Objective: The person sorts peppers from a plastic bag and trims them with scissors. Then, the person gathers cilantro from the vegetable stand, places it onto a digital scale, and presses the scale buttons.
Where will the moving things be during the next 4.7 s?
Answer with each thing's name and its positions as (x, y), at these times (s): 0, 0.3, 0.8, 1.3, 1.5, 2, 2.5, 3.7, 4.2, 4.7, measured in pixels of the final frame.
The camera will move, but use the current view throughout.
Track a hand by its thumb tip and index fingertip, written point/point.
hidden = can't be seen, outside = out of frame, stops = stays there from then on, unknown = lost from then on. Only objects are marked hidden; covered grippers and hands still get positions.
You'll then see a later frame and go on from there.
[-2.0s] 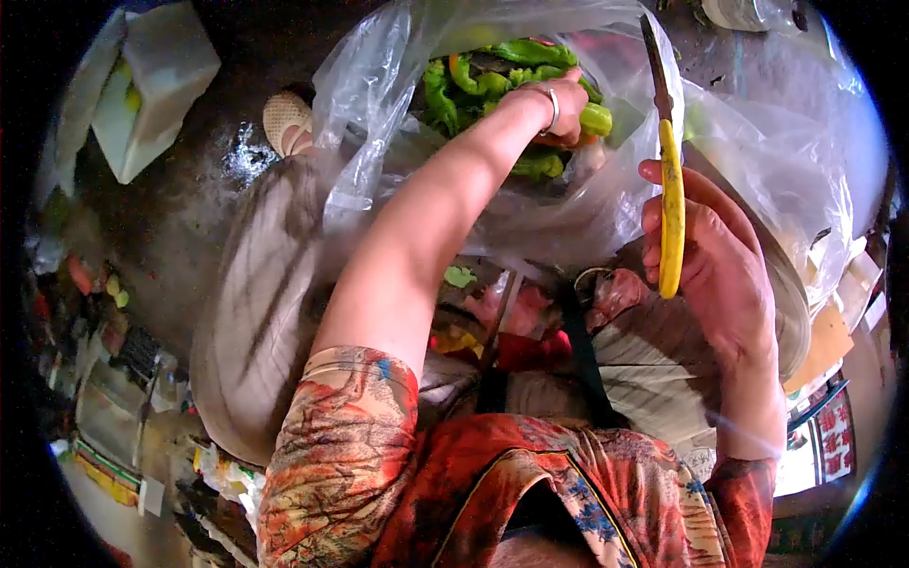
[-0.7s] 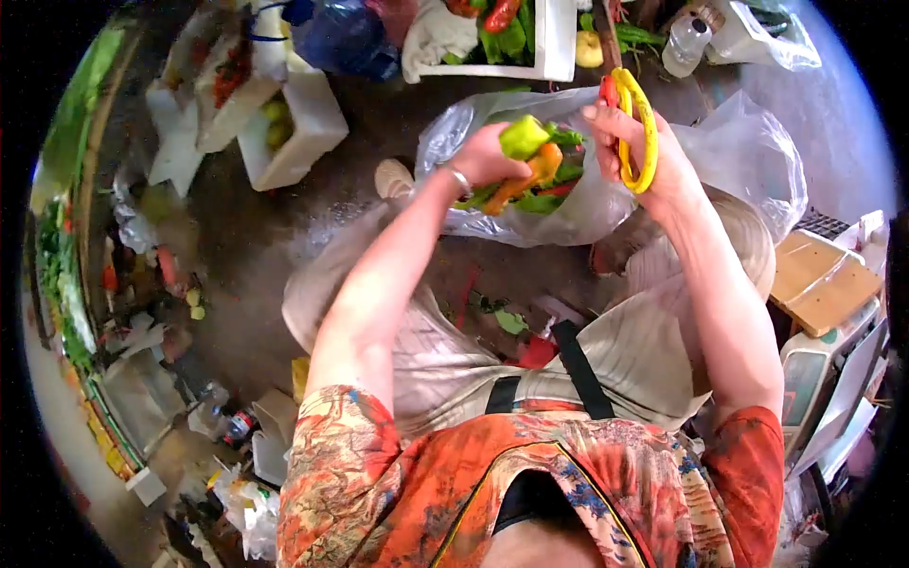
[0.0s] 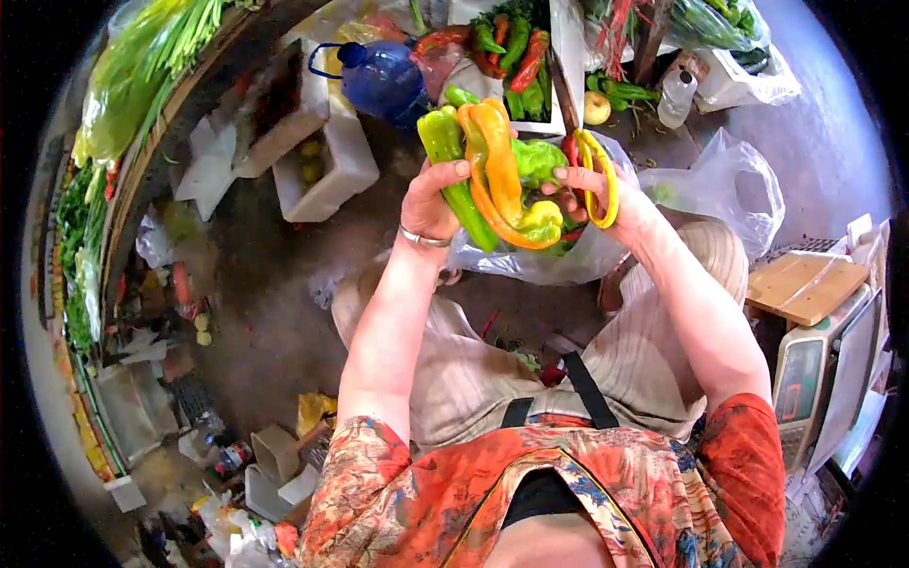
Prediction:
scissors with yellow and red handles: (579, 143) (585, 138) (596, 133) (600, 131) (602, 131) (602, 132) (546, 175) (575, 175) (568, 182) (564, 184)
smooth light green pepper: (454, 176) (449, 164) (451, 173) (455, 172) (458, 173) (416, 167) (413, 162) (426, 161) (454, 148) (476, 158)
orange and green pepper: (500, 173) (498, 160) (488, 162) (493, 158) (497, 159) (446, 138) (435, 129) (478, 146) (494, 145) (506, 163)
wrinkled green pepper: (531, 159) (531, 149) (525, 144) (532, 146) (534, 148) (474, 111) (461, 97) (430, 111) (458, 108) (485, 119)
left hand: (464, 166)/(485, 113) (463, 155)/(475, 112) (446, 149)/(467, 112) (454, 142)/(471, 115) (453, 144)/(468, 117) (390, 132)/(416, 96) (376, 129)/(395, 102) (448, 145)/(438, 109) (485, 163)/(453, 125) (490, 175)/(469, 133)
right hand: (561, 174)/(555, 163) (566, 160)/(563, 156) (576, 162)/(571, 142) (577, 165)/(573, 146) (580, 166)/(578, 147) (573, 151)/(572, 144) (523, 205)/(544, 173) (564, 175)/(562, 199) (546, 212)/(575, 175) (561, 212)/(582, 173)

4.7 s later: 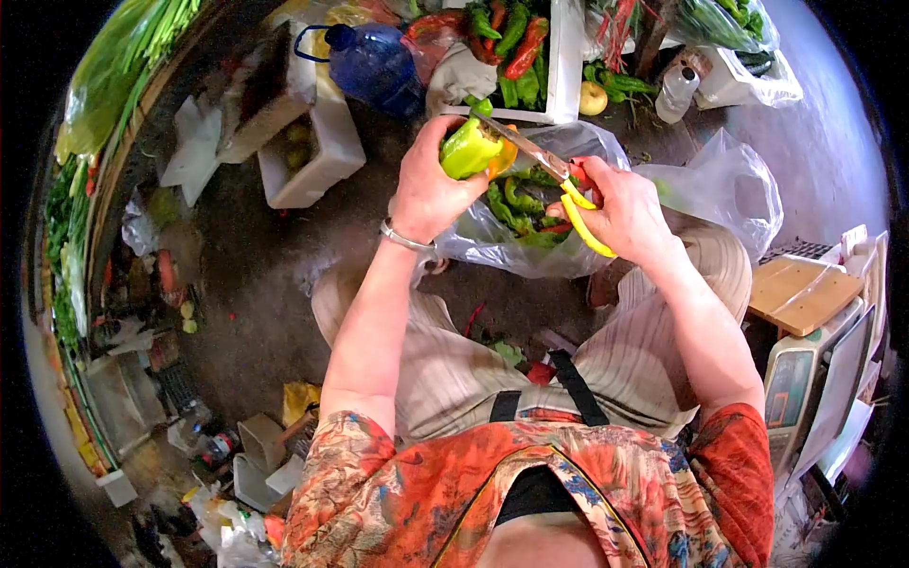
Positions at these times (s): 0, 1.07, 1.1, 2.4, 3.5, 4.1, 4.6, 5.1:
scissors with yellow and red handles: (562, 180) (575, 151) (575, 151) (579, 146) (591, 136) stops
smooth light green pepper: (469, 149) (495, 152) (497, 152) (483, 178) (479, 181) (480, 179) (487, 192) (488, 198)
orange and green pepper: (501, 156) (533, 175) (533, 175) (560, 202) (572, 190) stops
wrinkled green pepper: (480, 108) (507, 108) (508, 108) (528, 165) (538, 156) stops
left hand: (484, 168)/(462, 122) (523, 183)/(502, 133) (522, 183)/(502, 134) (500, 145)/(506, 124) (483, 139)/(506, 137) (485, 155)/(510, 137) (488, 180)/(515, 173) (495, 145)/(516, 176)
right hand: (558, 210)/(582, 170) (542, 182)/(542, 153) (542, 182)/(542, 152) (560, 168)/(532, 153) (574, 156)/(552, 140) (576, 157)/(550, 145) stops

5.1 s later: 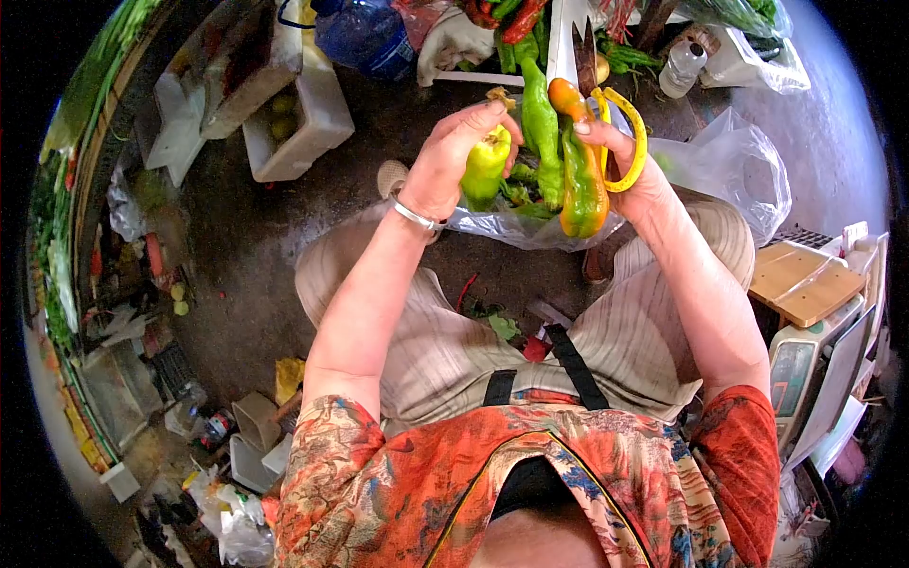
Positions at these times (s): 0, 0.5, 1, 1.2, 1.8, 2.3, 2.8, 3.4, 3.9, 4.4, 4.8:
smooth light green pepper: (484, 165) (486, 168) (486, 176) (483, 178) (490, 182) (487, 188) (470, 175) (489, 152) (498, 137) stops
left hand: (493, 106)/(516, 142) (490, 116)/(515, 143) (487, 152)/(518, 156) (487, 155)/(513, 160) (497, 110)/(526, 158) (512, 132)/(520, 148) (490, 124)/(490, 114) (515, 154)/(517, 104) (519, 167)/(523, 109) (520, 168)/(527, 120) (520, 168)/(527, 120)

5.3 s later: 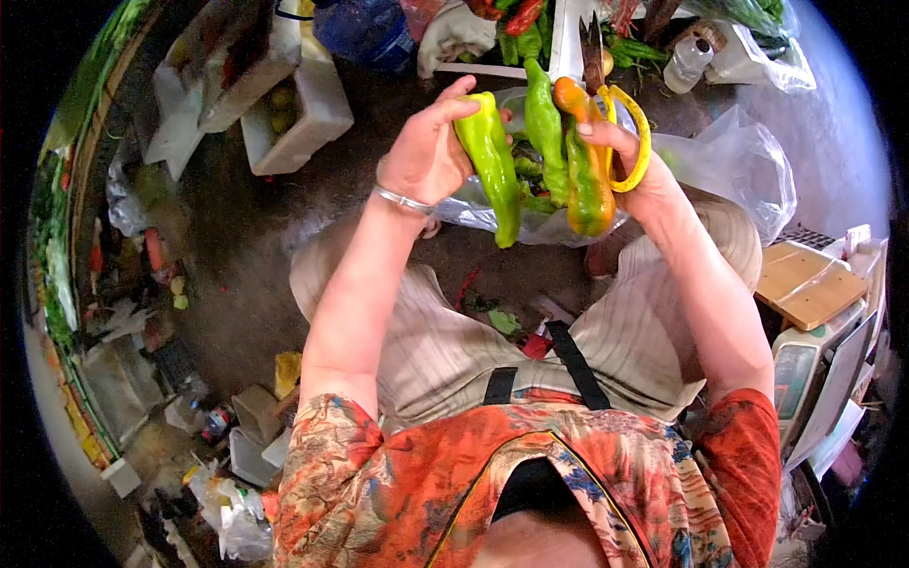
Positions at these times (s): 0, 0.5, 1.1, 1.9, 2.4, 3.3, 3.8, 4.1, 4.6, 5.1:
scissors with yellow and red handles: (604, 99) (596, 104) (583, 111) (584, 96) (604, 87) stops
smooth light green pepper: (491, 163) (520, 147) (518, 143) (493, 130) (456, 76) (456, 119) (461, 125) stops
orange and green pepper: (587, 162) (577, 162) (559, 167) (545, 153) (487, 128) (495, 108) (508, 111) (511, 112) (480, 103) (493, 105)
wrinkled green pepper: (544, 126) (540, 112) (537, 174) (529, 136) (522, 104) hidden hidden hidden hidden hidden
left hand: (474, 101)/(478, 81) (506, 123)/(493, 73) (535, 118)/(530, 95) (534, 137)/(520, 91) (447, 89)/(518, 73) (448, 80)/(497, 59) (464, 86)/(492, 82) (464, 91)/(492, 88) (439, 85)/(482, 75) (448, 85)/(494, 72)
right hand: (587, 128)/(561, 115) (573, 128)/(554, 116) (556, 130)/(544, 122) (567, 114)/(557, 109) (581, 106)/(573, 102) (575, 119)/(561, 107) (569, 130)/(557, 105) (573, 139)/(557, 107) (579, 131)/(565, 104) (575, 118)/(564, 106)

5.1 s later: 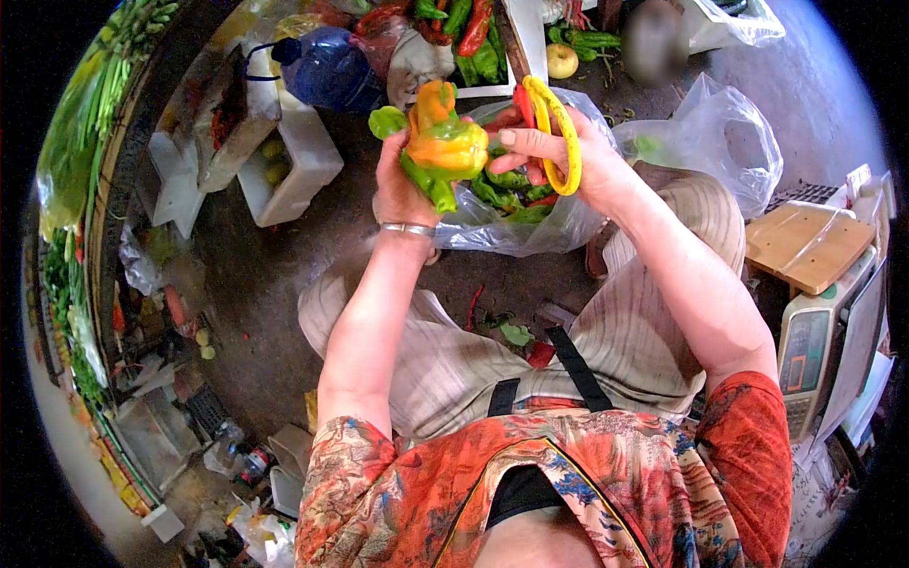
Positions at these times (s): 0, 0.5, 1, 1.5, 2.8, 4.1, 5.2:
scissors with yellow and red handles: (534, 97) (531, 104) (539, 101) (578, 90) (580, 91) (570, 103) (572, 98)
smooth light green pepper: (416, 165) (425, 159) (407, 147) (417, 11) hidden hidden hidden
orange and green pepper: (445, 136) (466, 143) (458, 133) (466, 18) hidden hidden hidden
long red pepper: (541, 202) (541, 202) (541, 202) (541, 202) (541, 202) (541, 202) (514, 170)
left hand: (397, 128)/(441, 104) (426, 125)/(455, 112) (425, 121)/(425, 102) outside (564, 262)/(564, 255) (525, 194)/(529, 187) (510, 184)/(512, 176)
right hand: (508, 136)/(504, 124) (514, 157)/(504, 130) (532, 147)/(528, 124) (559, 122)/(555, 114) (563, 120)/(557, 116) (559, 129)/(555, 127) (559, 126)/(554, 125)

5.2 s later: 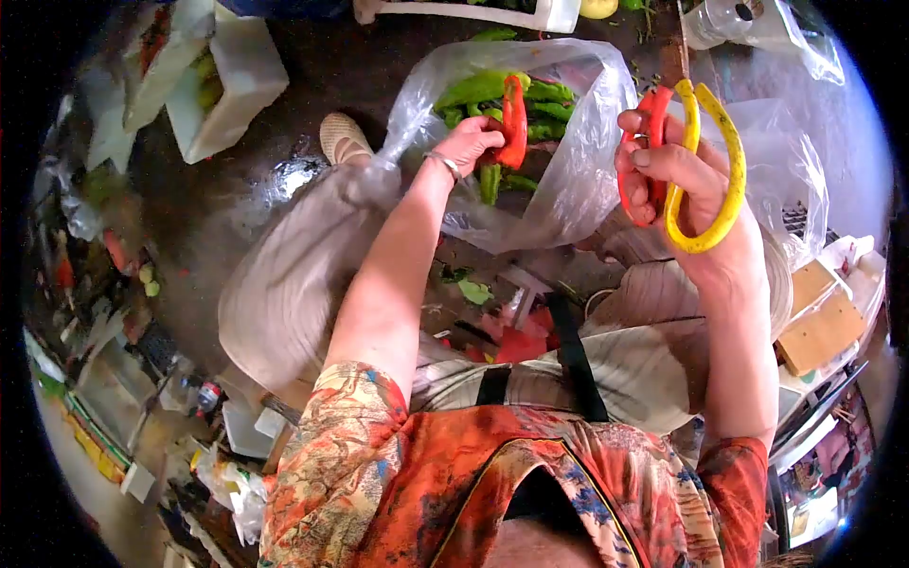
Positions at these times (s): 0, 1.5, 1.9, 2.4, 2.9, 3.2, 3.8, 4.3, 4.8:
scissors with yellow and red handles: (680, 108) (678, 109) (676, 110) (674, 110) (672, 111) (673, 112) (673, 114) (657, 110) (648, 111)
long red pepper: (513, 122) (501, 135) (501, 136) (497, 153) (498, 152) (500, 155) (499, 161) (553, 166) (514, 186)
left hand: (503, 137)/(507, 125) (496, 102)/(528, 131) (495, 100)/(526, 127) (506, 126)/(515, 123) (513, 128)/(512, 134) (525, 132)/(516, 141) (531, 123)/(523, 134) (570, 181)/(570, 168) (530, 186)/(533, 178)
right hand: (651, 148)/(628, 125) (646, 147)/(626, 125) (644, 149)/(625, 125) (638, 152)/(621, 125) (641, 153)/(620, 128) (640, 154)/(620, 126) (642, 155)/(621, 126) (632, 157)/(610, 134) (628, 147)/(611, 133)

